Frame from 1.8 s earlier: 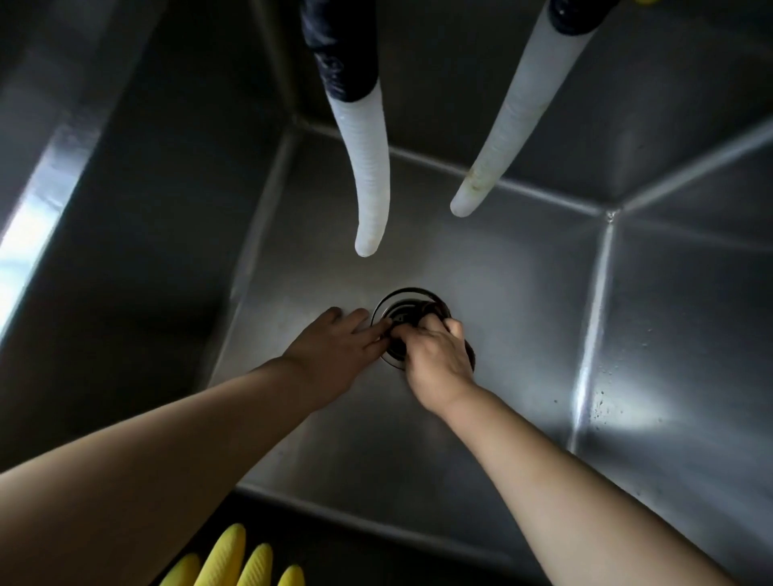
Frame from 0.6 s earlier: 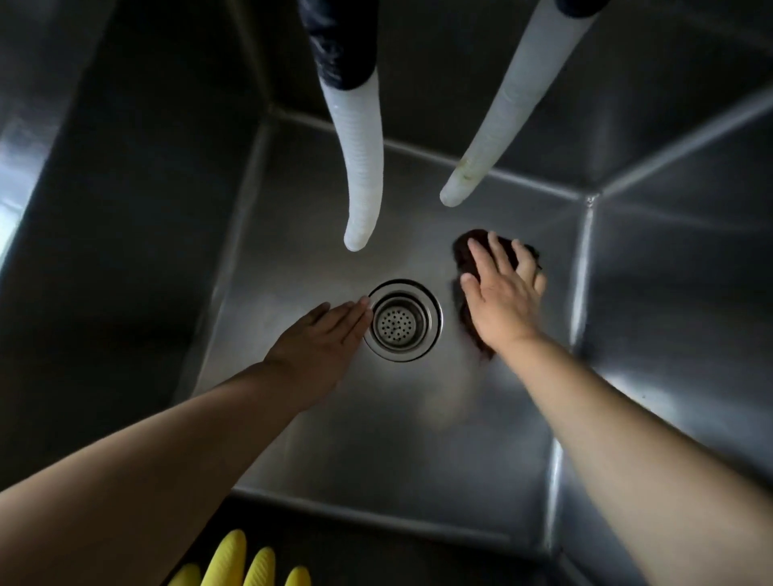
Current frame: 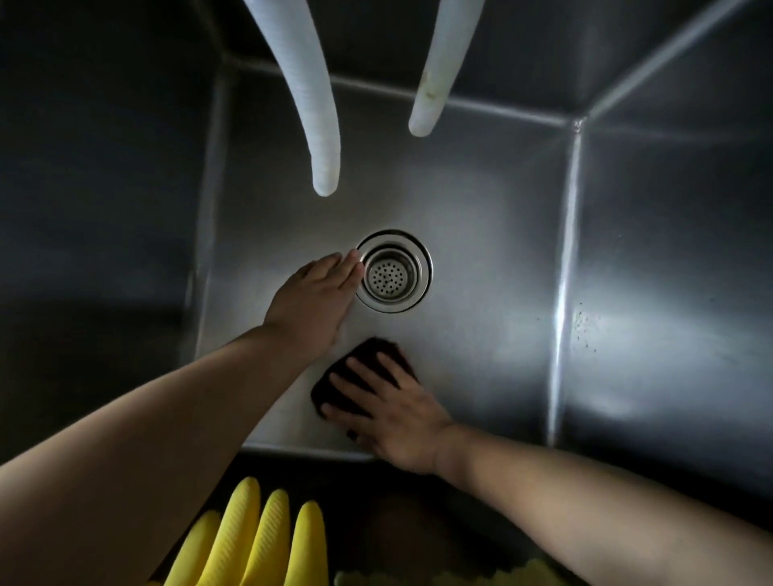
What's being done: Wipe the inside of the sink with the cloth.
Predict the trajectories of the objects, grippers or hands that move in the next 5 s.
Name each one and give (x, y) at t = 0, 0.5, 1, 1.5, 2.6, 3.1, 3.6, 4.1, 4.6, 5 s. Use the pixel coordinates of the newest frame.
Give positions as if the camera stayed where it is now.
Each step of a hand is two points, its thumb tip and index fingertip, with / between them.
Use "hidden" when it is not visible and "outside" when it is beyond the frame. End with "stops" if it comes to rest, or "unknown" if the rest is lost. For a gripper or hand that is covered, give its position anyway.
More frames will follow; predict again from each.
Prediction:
dark brown cloth: (360, 384) (481, 240) (539, 219) (517, 365) (362, 430) (326, 240) (233, 393) (209, 196) (383, 129) (463, 287)
left hand: (344, 318)/(362, 253) (341, 325)/(364, 254) (342, 330)/(364, 256) (344, 325)/(364, 256) (258, 280)/(266, 210) (131, 254)/(141, 201) (89, 249)/(122, 244) (74, 211)/(92, 237) (74, 228)/(96, 237) (84, 237)/(110, 231)
right hand: (361, 432)/(330, 401) (461, 277)/(458, 234) (501, 248)/(526, 204) (504, 400)/(500, 358) (395, 464)/(352, 450) (326, 253)/(303, 207) (233, 424)/(209, 411) (238, 220)/(212, 194) (381, 156)/(385, 125) (456, 322)/(455, 292)

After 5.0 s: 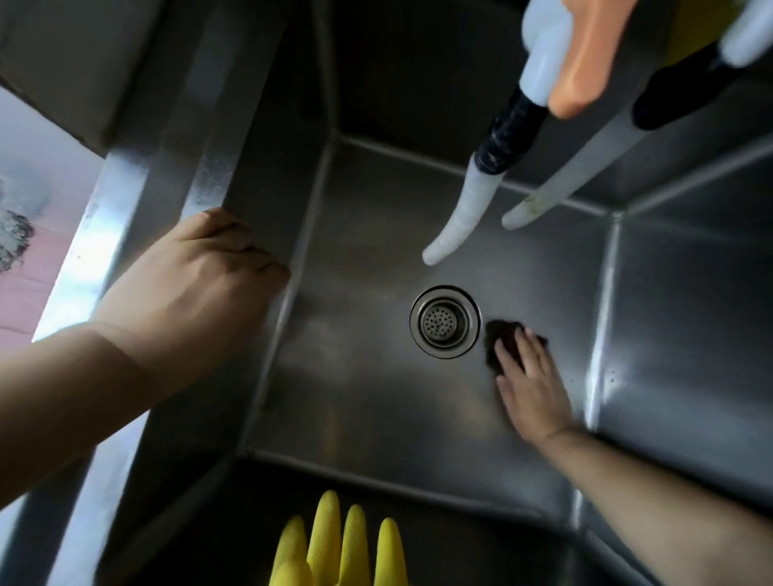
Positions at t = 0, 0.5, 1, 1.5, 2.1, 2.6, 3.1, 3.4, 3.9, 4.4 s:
dark brown cloth: (510, 344) (369, 309) (502, 317) (358, 418) (510, 327) (582, 236) (516, 394) (359, 402) (437, 454) (558, 436)
left hand: (263, 282)/(271, 276) (260, 279)/(269, 277) (261, 281)/(269, 274) (262, 282)/(263, 282) (258, 298)/(277, 274) (262, 301)/(265, 297) (255, 295)/(268, 298) (247, 300)/(260, 298) (241, 304)/(259, 295) (254, 300)/(262, 305)
right hand: (502, 375)/(501, 347) (374, 334)/(358, 300) (495, 333)/(497, 299) (371, 464)/(347, 433) (511, 355)/(501, 321) (561, 249)/(587, 223) (491, 425)/(504, 377) (370, 429)/(337, 399) (460, 494)/(420, 461) (550, 477)/(553, 420)

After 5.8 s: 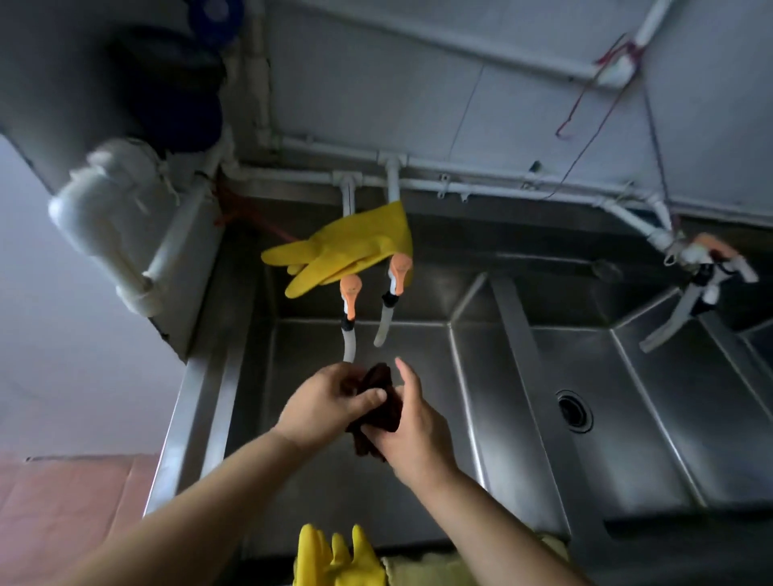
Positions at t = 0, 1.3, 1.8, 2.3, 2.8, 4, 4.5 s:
dark brown cloth: (377, 408) (460, 392) (481, 409) (453, 423) (459, 405) (594, 465) outside
left hand: (384, 395)/(370, 382) (384, 359)/(391, 348) (460, 391)/(438, 379) (463, 359)/(473, 362) (369, 366)/(382, 348) (590, 416)/(620, 414) outside
right hand: (358, 421)/(397, 355) (507, 312)/(524, 330) (510, 356)/(529, 356) (506, 347)/(484, 369) (565, 359)/(582, 364) (662, 418)/(639, 412) outside

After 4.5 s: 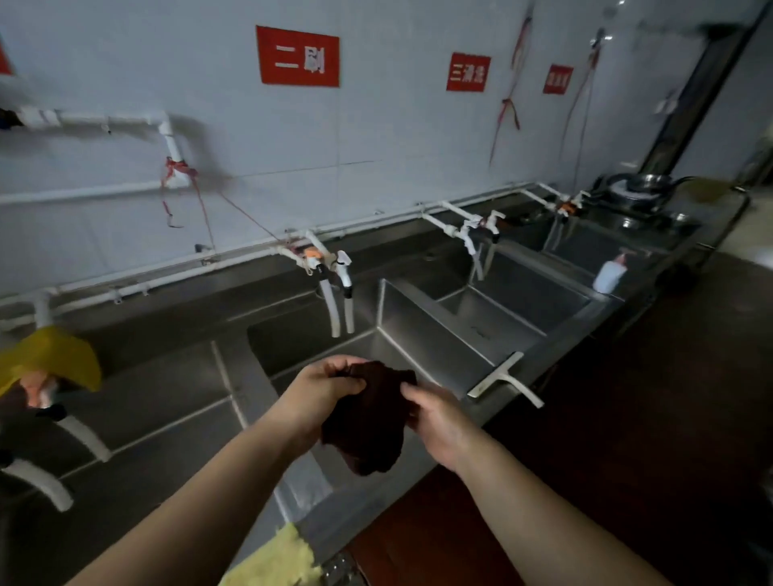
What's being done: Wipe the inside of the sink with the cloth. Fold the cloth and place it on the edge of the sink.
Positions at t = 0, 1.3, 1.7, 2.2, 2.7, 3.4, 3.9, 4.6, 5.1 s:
dark brown cloth: (368, 416) (690, 316) (745, 287) (704, 248) (685, 229) (658, 240) (644, 234) stops
left hand: (357, 389)/(374, 373) (664, 309)/(666, 308) (720, 282)/(721, 280) (686, 249)/(691, 246) (672, 230)/(674, 231) (640, 240)/(642, 237) (629, 230)/(628, 228) (643, 235)/(639, 232) (628, 250)/(622, 248)
right hand: (399, 385)/(387, 378) (712, 305)/(713, 310) (760, 278)/(759, 284) (717, 248)/(716, 250) (695, 230)/(695, 228) (651, 234)/(654, 230) (636, 226)/(632, 227) (627, 237)/(628, 238) (626, 249)/(616, 246)

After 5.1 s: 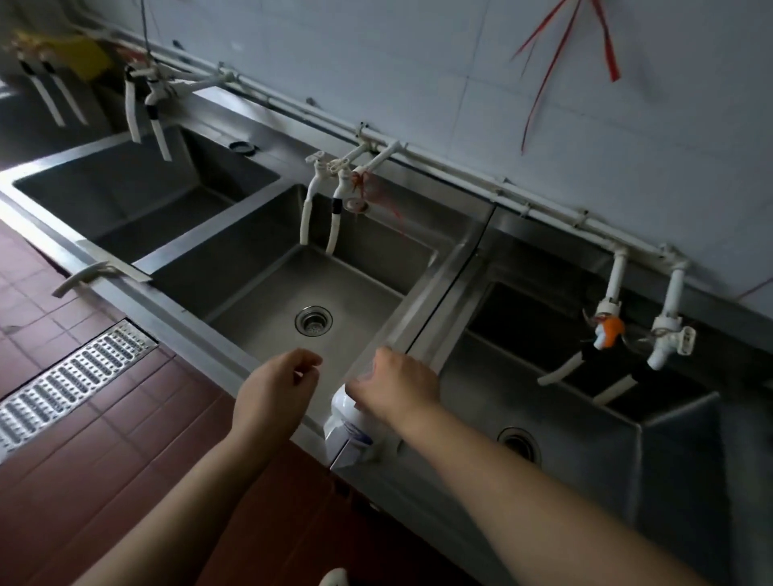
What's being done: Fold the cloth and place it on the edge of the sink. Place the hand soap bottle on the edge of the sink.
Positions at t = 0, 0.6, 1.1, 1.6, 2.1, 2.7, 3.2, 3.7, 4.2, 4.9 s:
white hand soap bottle with pink pump: (356, 423) (578, 467) (728, 422) (722, 361) (722, 359) (728, 362) stops
left hand: (313, 367)/(320, 356) (538, 390)/(544, 382) (677, 395)/(683, 390) (685, 386)/(697, 382) (679, 388)/(690, 384) (537, 399)/(540, 392) (156, 428)/(169, 421) outside outside (10, 247)/(21, 251)
right hand: (352, 382)/(375, 373) (605, 439)/(629, 442) (769, 391)/outside (755, 334)/(772, 333) (772, 326)/outside (596, 422)/(598, 424) (261, 393)/(277, 395) (109, 326)/(126, 329) (68, 250)/(76, 255) (83, 260)/(76, 258)

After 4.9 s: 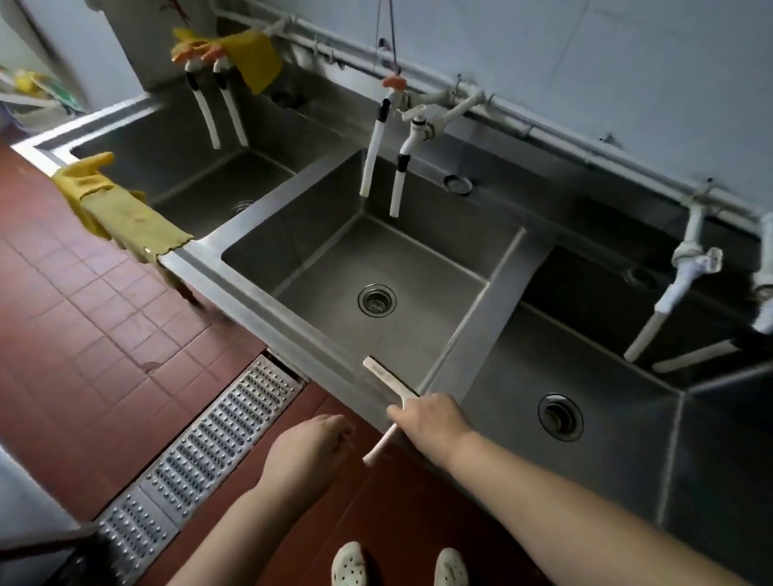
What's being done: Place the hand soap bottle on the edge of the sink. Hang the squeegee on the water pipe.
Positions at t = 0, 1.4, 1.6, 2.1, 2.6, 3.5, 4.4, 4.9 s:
white squeegee: (402, 406) outside outside outside outside outside outside outside
left hand: (351, 433)/(354, 430) outside outside outside outside outside outside outside
right hand: (411, 424)/(402, 422) outside outside outside outside outside outside outside/(685, 583)

